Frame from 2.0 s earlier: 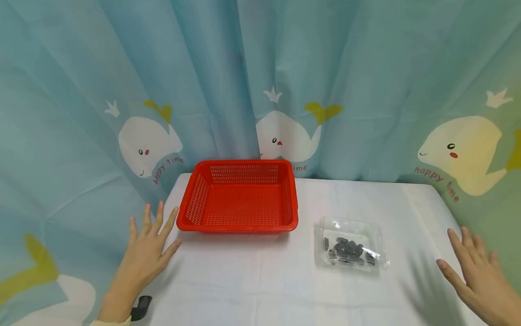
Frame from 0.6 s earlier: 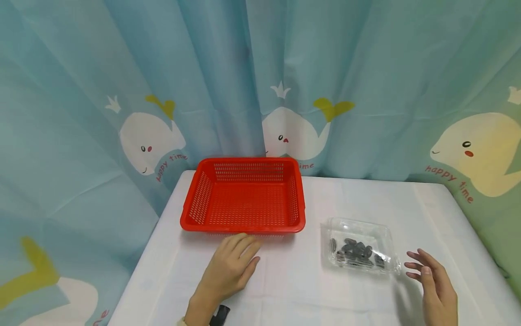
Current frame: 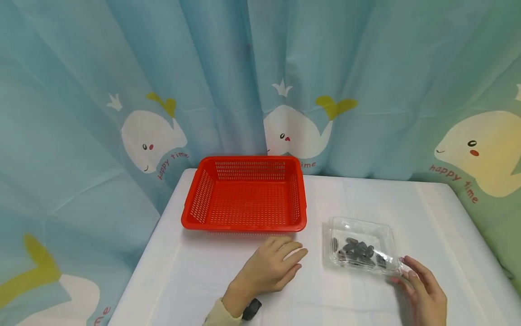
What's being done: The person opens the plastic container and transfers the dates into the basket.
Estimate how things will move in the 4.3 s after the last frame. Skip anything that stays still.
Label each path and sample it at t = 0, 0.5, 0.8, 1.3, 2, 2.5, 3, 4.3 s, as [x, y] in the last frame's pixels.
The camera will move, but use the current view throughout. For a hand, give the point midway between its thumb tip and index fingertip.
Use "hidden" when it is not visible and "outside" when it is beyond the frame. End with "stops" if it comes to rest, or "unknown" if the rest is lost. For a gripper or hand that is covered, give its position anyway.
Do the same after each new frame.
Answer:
clear plastic clamshell container: [361, 244] [361, 245] [361, 245] [358, 243] [350, 231] stops
left hand: [302, 259] [335, 266] [351, 269] [365, 272] [361, 251] [380, 253] [384, 255] [391, 255]
right hand: [408, 263] [406, 269] [404, 269] [401, 265] [391, 250] stops

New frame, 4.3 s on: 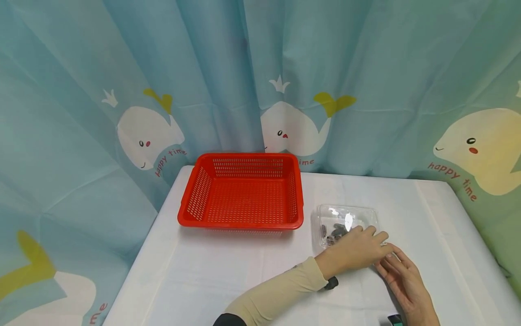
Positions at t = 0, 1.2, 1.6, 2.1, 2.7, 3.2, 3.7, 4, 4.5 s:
left hand: [387, 253] [391, 254] [382, 252] [355, 245] [332, 244] [320, 240] [323, 243] [326, 243] [328, 239]

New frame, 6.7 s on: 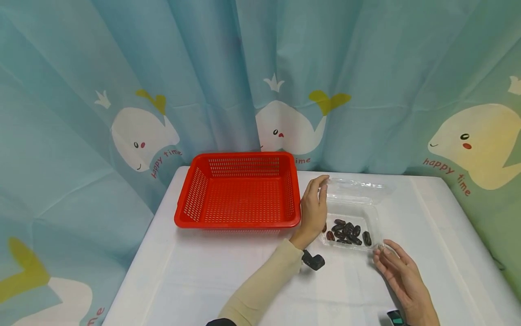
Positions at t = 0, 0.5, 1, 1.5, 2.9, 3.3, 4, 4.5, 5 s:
left hand: [329, 182] [324, 189] [321, 194] [318, 191] [346, 216] [349, 221] [348, 227] stops
right hand: [385, 246] [384, 245] [385, 246] [384, 245] [378, 232] stops

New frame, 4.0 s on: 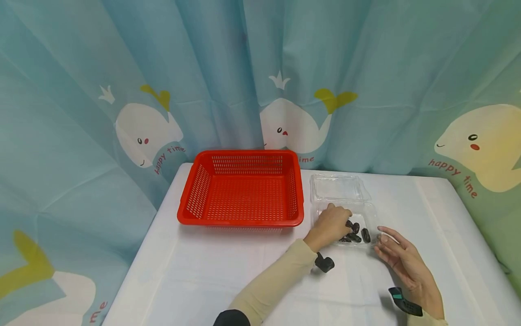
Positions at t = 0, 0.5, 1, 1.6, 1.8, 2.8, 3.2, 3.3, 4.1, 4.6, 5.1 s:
dark brown date: hidden hidden [354, 227] [359, 225] [362, 223] [313, 178] [294, 171] [291, 171] [282, 177] [279, 179] [280, 182]
left hand: [351, 227] [348, 230] [352, 229] [361, 227] [364, 223] [314, 174] [294, 167] [290, 167] [280, 173] [278, 175] [280, 178]

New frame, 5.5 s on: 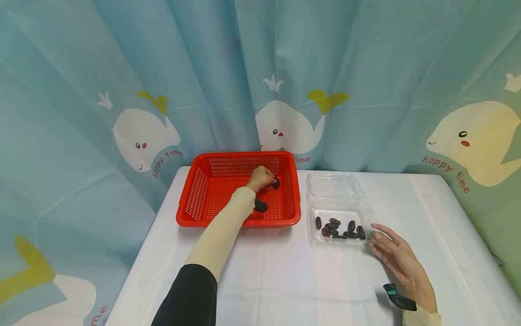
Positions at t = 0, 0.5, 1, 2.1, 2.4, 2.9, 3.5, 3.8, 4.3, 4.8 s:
left hand: [276, 181] [275, 182] [277, 177] [321, 201] [333, 212] [343, 220] [339, 222] stops

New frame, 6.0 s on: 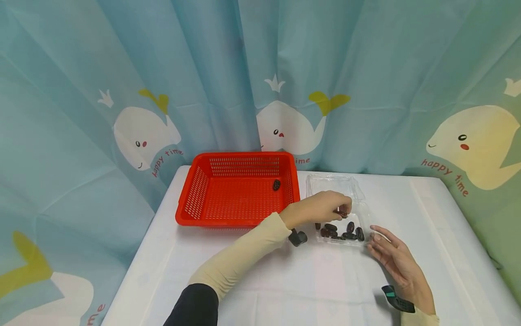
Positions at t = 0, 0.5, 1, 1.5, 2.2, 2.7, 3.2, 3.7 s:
dark brown date: [343, 214] [327, 201] [311, 189] [291, 176] [273, 175] [271, 179] [269, 183] [269, 184]
left hand: [344, 218] [329, 205] [312, 191] [291, 177] [272, 173] [270, 177] [270, 181] [269, 182]

